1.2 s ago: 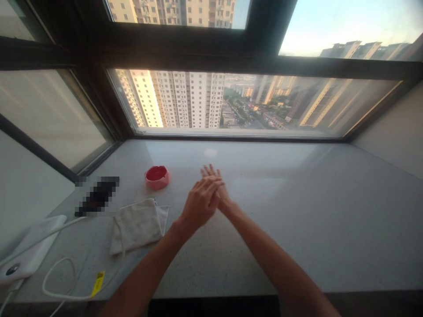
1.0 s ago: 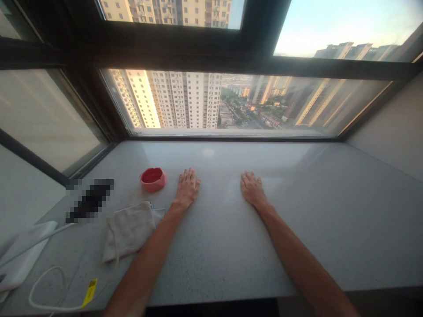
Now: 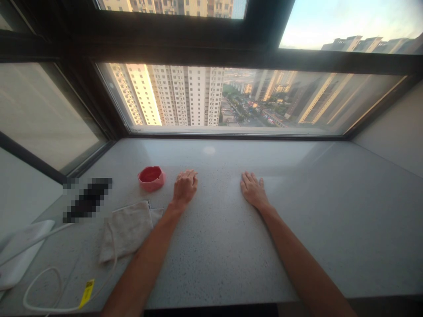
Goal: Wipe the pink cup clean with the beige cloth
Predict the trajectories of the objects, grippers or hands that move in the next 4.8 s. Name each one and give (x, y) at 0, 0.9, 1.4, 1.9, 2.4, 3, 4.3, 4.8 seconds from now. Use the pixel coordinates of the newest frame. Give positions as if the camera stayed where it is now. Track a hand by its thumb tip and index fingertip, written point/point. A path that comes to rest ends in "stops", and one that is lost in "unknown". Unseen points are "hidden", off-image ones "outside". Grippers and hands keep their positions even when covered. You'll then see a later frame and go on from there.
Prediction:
pink cup: (151, 179) (226, 183) stops
beige cloth: (128, 231) (128, 231) (161, 244) (236, 234) (236, 234) (236, 234) (247, 272) (241, 207)
left hand: (194, 176)/(197, 171) (240, 187)/(231, 171) (181, 234)/(178, 214) (218, 188)/(221, 177) (194, 182)/(190, 173) (195, 182)/(190, 173) (195, 182)/(191, 173) (220, 218)/(226, 206)
right hand: (243, 182)/(242, 174) (242, 181)/(242, 173) (242, 182)/(241, 173) (241, 182)/(241, 173) (241, 182)/(241, 173) (237, 195)/(237, 199) (258, 260)/(248, 247) (260, 196)/(248, 195)

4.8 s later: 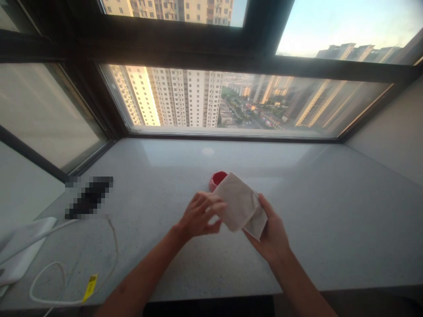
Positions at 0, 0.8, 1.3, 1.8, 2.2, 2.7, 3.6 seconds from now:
beige cloth: (239, 205) (233, 213) (236, 213) (239, 203) (218, 182) (221, 182) (234, 191)
left hand: (219, 215)/(224, 203) (219, 185)/(221, 198) (240, 238)/(246, 234) (218, 228)/(225, 223) (208, 182)/(211, 176) (209, 185)/(214, 179) (229, 199)/(224, 181)
right hand: (256, 194)/(245, 194) (247, 207)/(236, 204) (264, 203)/(240, 203) (250, 195)/(247, 191) (221, 191)/(216, 171) (221, 192)/(213, 178) (232, 180)/(226, 184)

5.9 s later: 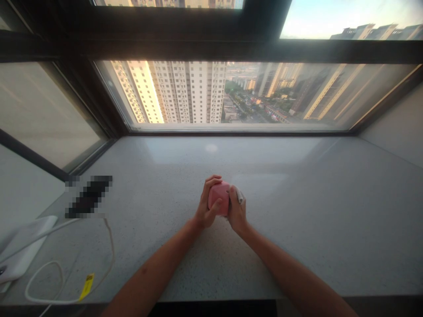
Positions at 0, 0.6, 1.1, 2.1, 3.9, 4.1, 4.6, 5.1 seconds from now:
left hand: (221, 202)/(221, 183) (219, 201)/(220, 184) (215, 194)/(221, 184) (232, 216)/(229, 185) (231, 214)/(231, 189) (230, 214)/(230, 191) (229, 215)/(224, 188) (217, 196)/(223, 182)
right hand: (231, 186)/(225, 197) (228, 190)/(226, 202) (224, 195)/(227, 210) (234, 178)/(230, 187) (232, 177)/(225, 188) (236, 177)/(225, 188) (240, 181)/(230, 194) (220, 197)/(226, 208)

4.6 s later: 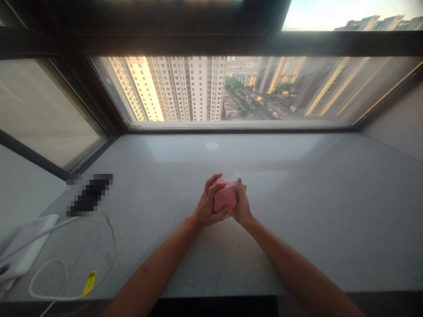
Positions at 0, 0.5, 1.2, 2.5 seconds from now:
beige cloth: (240, 188) (234, 197) (238, 209) (232, 199)
left hand: (230, 212)/(225, 185) (217, 194)/(223, 180) (235, 214)/(230, 180) (215, 191)/(224, 178)
right hand: (240, 178)/(231, 191) (221, 194)/(226, 206) (232, 175)/(226, 183) (212, 200)/(226, 209)

